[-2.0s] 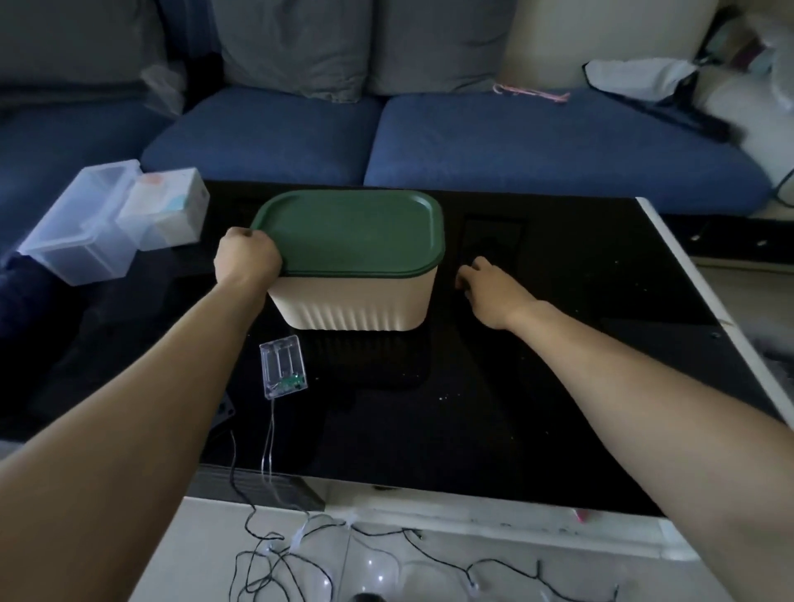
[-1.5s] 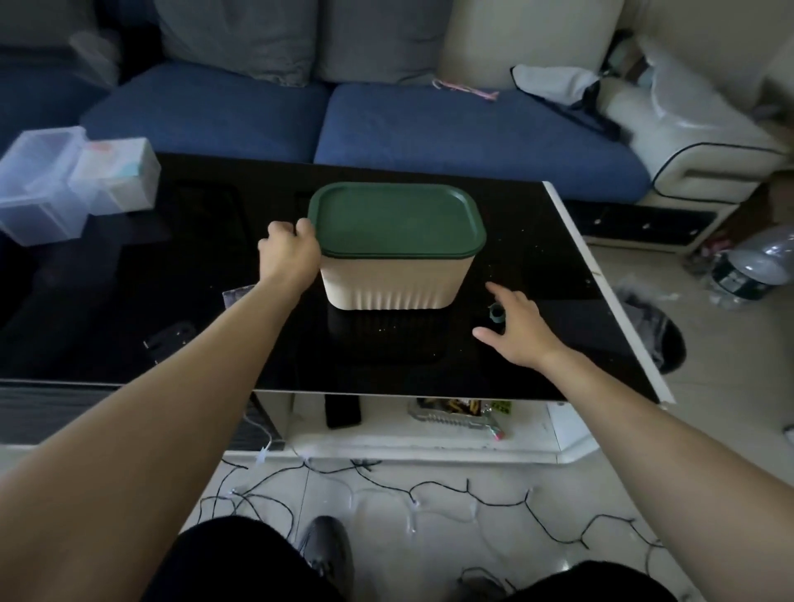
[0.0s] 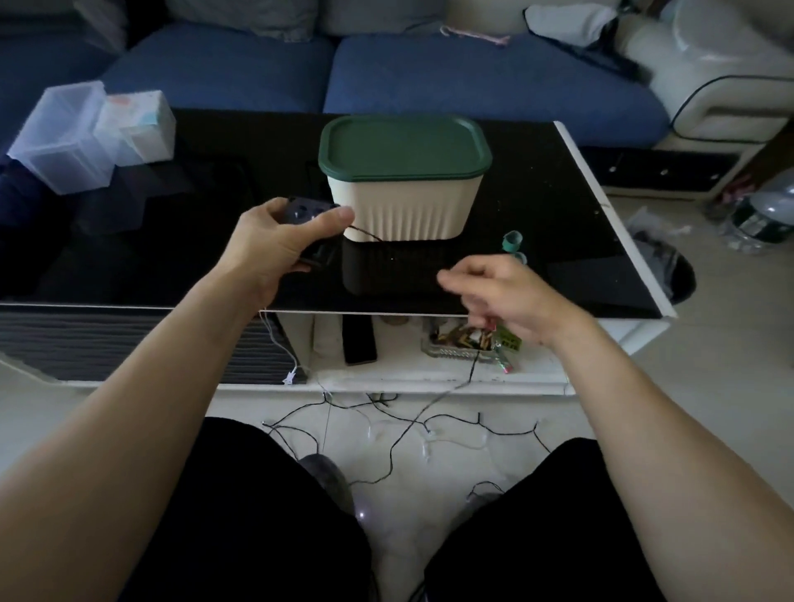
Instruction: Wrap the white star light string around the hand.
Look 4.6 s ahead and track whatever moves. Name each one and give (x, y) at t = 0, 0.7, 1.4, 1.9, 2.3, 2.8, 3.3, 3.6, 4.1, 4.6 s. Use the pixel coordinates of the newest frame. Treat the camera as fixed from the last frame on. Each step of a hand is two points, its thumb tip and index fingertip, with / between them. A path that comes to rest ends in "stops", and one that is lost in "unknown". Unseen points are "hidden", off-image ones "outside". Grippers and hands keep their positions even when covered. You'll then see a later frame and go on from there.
white star string lights with clear battery case: (279, 348) (279, 348) (279, 348) (266, 250) (341, 307) (457, 343) (444, 308) (445, 302) (466, 255) (438, 242)
black string lights with black battery box: (316, 230) (361, 404) (379, 397) stops
left hand: (358, 218)/(331, 217) (228, 259)/(153, 244) (210, 261)/(230, 202) (282, 273)/(292, 233) (382, 313)/(381, 279) (455, 350)/(439, 362) (423, 297)/(421, 329) (413, 317)/(411, 333) (434, 258)/(443, 281) (434, 260)/(437, 289)
right hand: (439, 277)/(447, 289) (392, 350)/(376, 349) (293, 284)/(290, 271) (311, 295)/(314, 275) (368, 279)/(372, 297) (450, 315)/(451, 319) (496, 342)/(493, 334) (503, 303)/(500, 295) (462, 265)/(455, 237) (439, 240)/(425, 239)

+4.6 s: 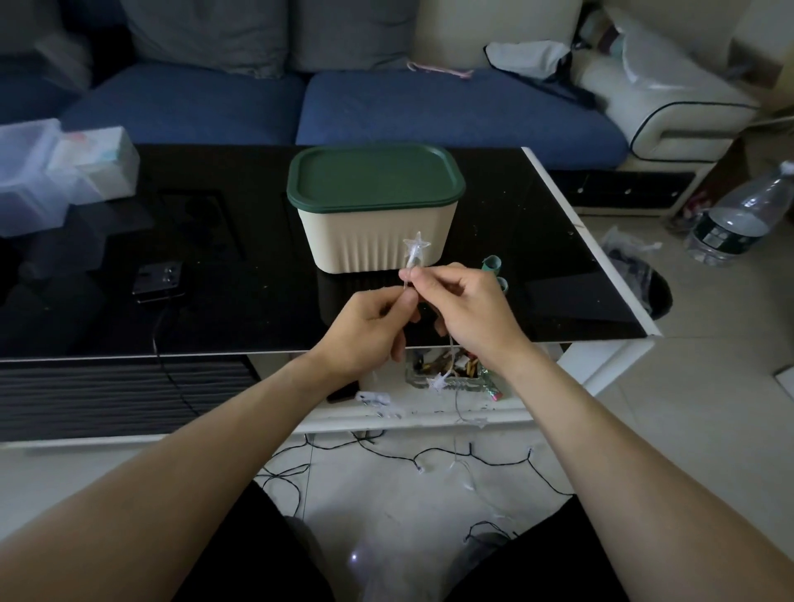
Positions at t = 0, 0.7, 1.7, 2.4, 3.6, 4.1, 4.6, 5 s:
white star string lights with clear battery case: (412, 279) (365, 309) (383, 327) (385, 322) (407, 285) (391, 284) (366, 309) (356, 324)
left hand: (412, 292)/(416, 323) (348, 252)/(359, 272) (390, 294)/(403, 318) (370, 278)/(381, 300) (407, 275)/(425, 298) (401, 271)/(410, 300) (337, 234)/(355, 251) (321, 231)/(337, 250)
right hand: (416, 271)/(401, 271) (406, 341)/(404, 338) (394, 345)/(403, 329) (422, 348)/(409, 342) (423, 263)/(421, 263) (420, 252)/(394, 283) (406, 357)/(406, 327) (393, 386)/(400, 386)

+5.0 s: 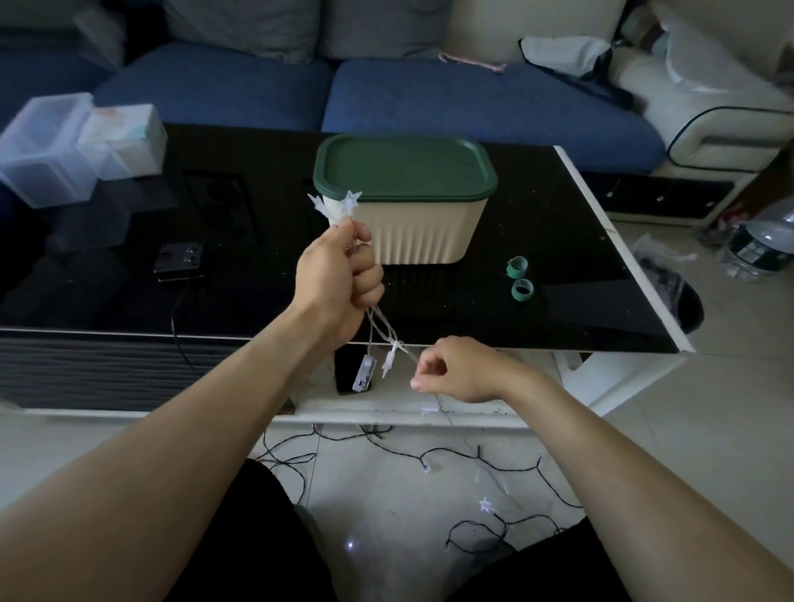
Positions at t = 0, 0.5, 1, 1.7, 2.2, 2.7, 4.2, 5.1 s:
white star string lights with clear battery case: (376, 318) (364, 326) (381, 334) (435, 318) (443, 322) (437, 325) (397, 352) (423, 365)
left hand: (348, 220)/(363, 241) (337, 244)/(349, 266) (377, 247)/(393, 275) (440, 275)/(459, 309) (450, 283)/(470, 303) (436, 274)/(457, 302) (395, 275)/(401, 288) (439, 295)/(446, 315)
right hand: (409, 384)/(417, 384) (506, 380)/(499, 378) (518, 359)/(511, 362) (477, 307)/(471, 311) (462, 285)/(465, 287) (450, 314)/(470, 283) (513, 424)/(520, 423) (541, 372)/(539, 395)

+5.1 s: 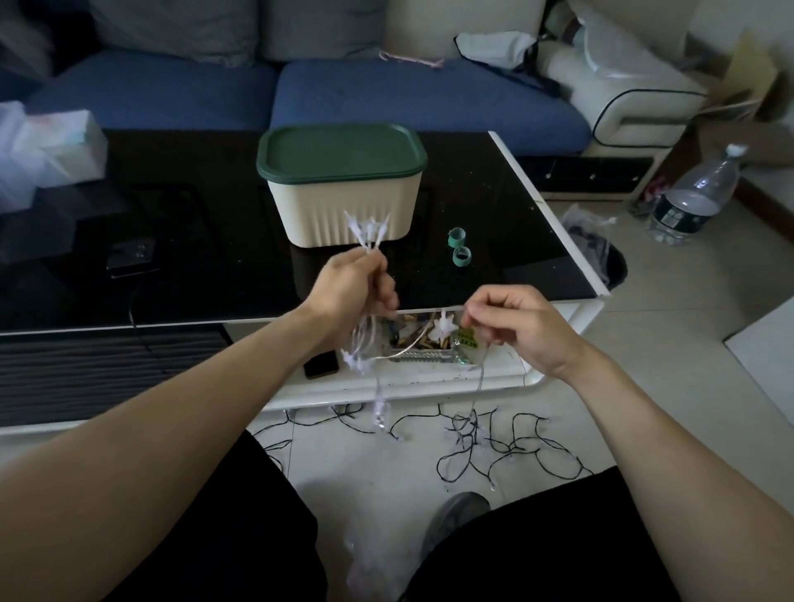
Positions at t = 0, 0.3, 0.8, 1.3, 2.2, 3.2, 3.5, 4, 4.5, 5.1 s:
white star string lights with clear battery case: (367, 317) (421, 305) (435, 286) (440, 283) (370, 267) (330, 324) (400, 338) (439, 344) (430, 332) (398, 357)
left hand: (377, 257)/(383, 271) (431, 274)/(433, 293) (438, 265)/(436, 290) (451, 277)/(438, 295) (366, 214)/(375, 245) (336, 305)/(347, 310) (403, 319)/(414, 343) (447, 344)/(448, 367) (436, 331)/(438, 351) (405, 347)/(409, 373)
right hand: (467, 310)/(465, 327) (476, 263)/(470, 288) (446, 260)/(453, 281) (450, 256)/(452, 269) (417, 380)/(440, 388) (458, 335)/(458, 331) (451, 335)/(447, 313) (448, 326)/(451, 331) (463, 362)/(450, 344) (469, 404)/(469, 402)

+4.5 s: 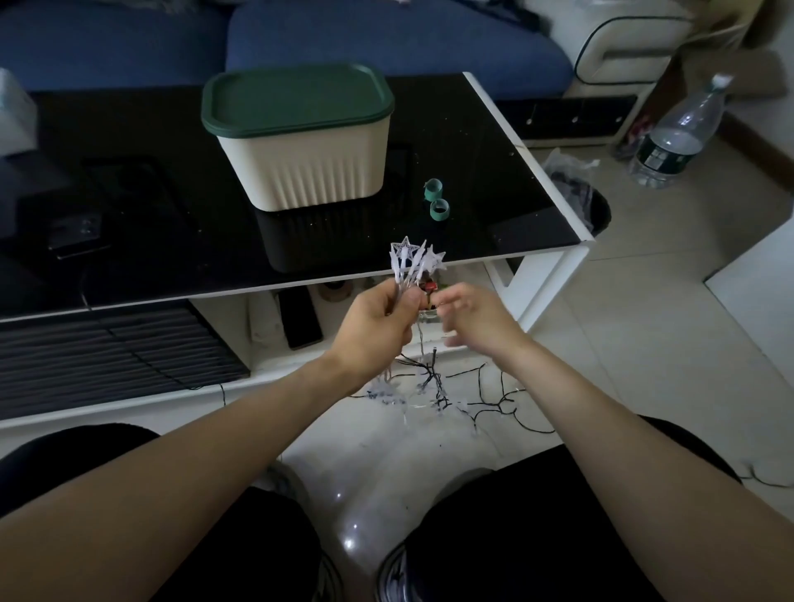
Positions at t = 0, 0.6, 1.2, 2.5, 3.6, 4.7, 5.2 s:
white star string lights with clear battery case: (409, 292) (378, 320) (343, 323) (316, 314) (310, 317) (317, 309) (299, 288)
black string lights with black battery box: (453, 387) (453, 387) (424, 430) (413, 422) (378, 449) (377, 441) (397, 460)
left hand: (414, 289)/(417, 310) (384, 309)/(390, 335) (347, 295)/(360, 303) (322, 278)/(338, 285) (310, 281)/(326, 287) (317, 277)/(334, 281) (295, 246)/(311, 251)
right hand: (446, 320)/(432, 303) (455, 362)/(455, 360) (425, 408)/(423, 399) (414, 412)/(419, 417) (388, 458)/(394, 456) (413, 440)/(397, 440) (426, 464)/(424, 467)

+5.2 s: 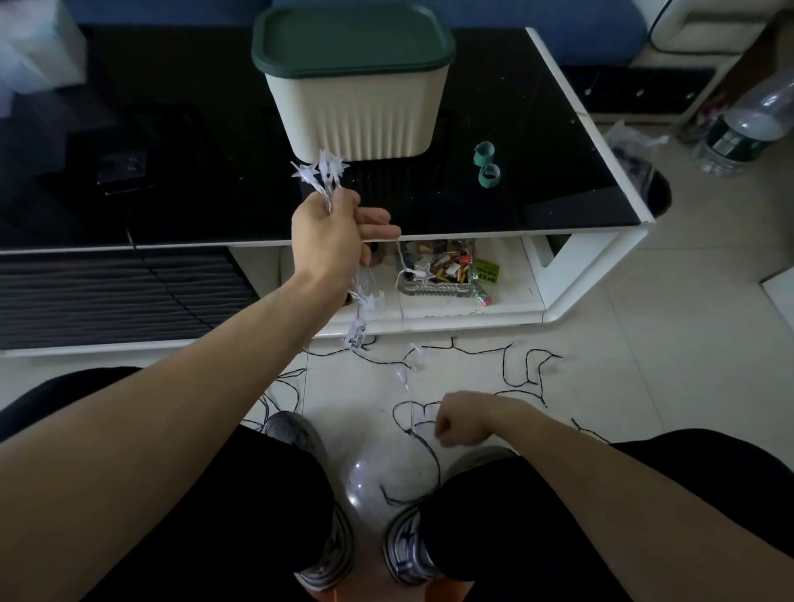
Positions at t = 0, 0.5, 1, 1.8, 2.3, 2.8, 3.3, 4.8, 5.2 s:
white star string lights with clear battery case: (341, 242) (367, 238) (337, 237) (374, 268) (422, 280) (444, 270) (395, 272) (434, 320) (432, 327)
black string lights with black battery box: (428, 425) (458, 405) (458, 405) (458, 405) (458, 405) (458, 405) (458, 405) (485, 367) (484, 361)
left hand: (340, 197)/(357, 205) (363, 184)/(382, 203) (304, 195)/(318, 194) (385, 229)/(395, 237) (429, 258)/(441, 278) (451, 266)/(453, 290) (389, 228)/(397, 245) (451, 342)/(432, 340) (442, 339)/(422, 351)
right hand: (446, 434)/(443, 437) (432, 310)/(423, 337) (446, 334)/(449, 362) (449, 362)/(434, 313) (453, 277)/(437, 282) (447, 266)/(465, 280) (429, 369)/(425, 340) (461, 357)/(449, 346) (460, 345)/(455, 342)

